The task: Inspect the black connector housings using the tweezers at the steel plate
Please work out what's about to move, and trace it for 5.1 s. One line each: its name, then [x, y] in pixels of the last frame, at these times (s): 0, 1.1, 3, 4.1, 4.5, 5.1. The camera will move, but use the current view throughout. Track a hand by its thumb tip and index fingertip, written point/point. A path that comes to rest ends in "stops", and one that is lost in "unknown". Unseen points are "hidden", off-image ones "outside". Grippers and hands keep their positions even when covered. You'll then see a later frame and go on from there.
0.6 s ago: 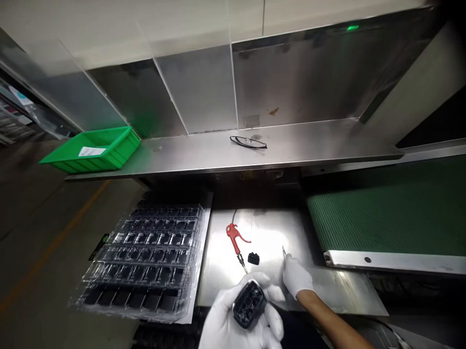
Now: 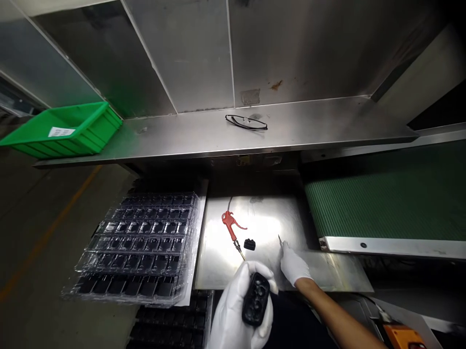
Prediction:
black connector housing: hidden [243, 300] [230, 276] [269, 267] [277, 314] [271, 306]
metal tweezers: [281, 243] [280, 247] [290, 255] stops
right hand: [289, 257]/[285, 243] [288, 258]/[284, 242] [244, 309]/[235, 314] [269, 272]/[269, 249] [292, 330]/[288, 308] [271, 310]/[274, 287]

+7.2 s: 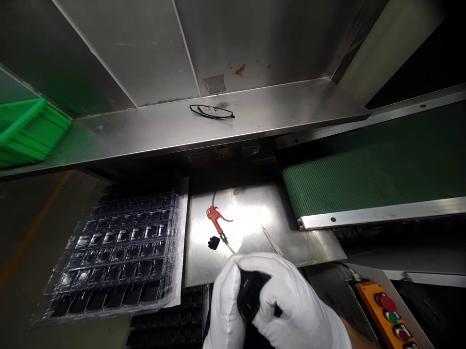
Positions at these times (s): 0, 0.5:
left hand: [232, 275]/[239, 273] [236, 260]/[251, 274]

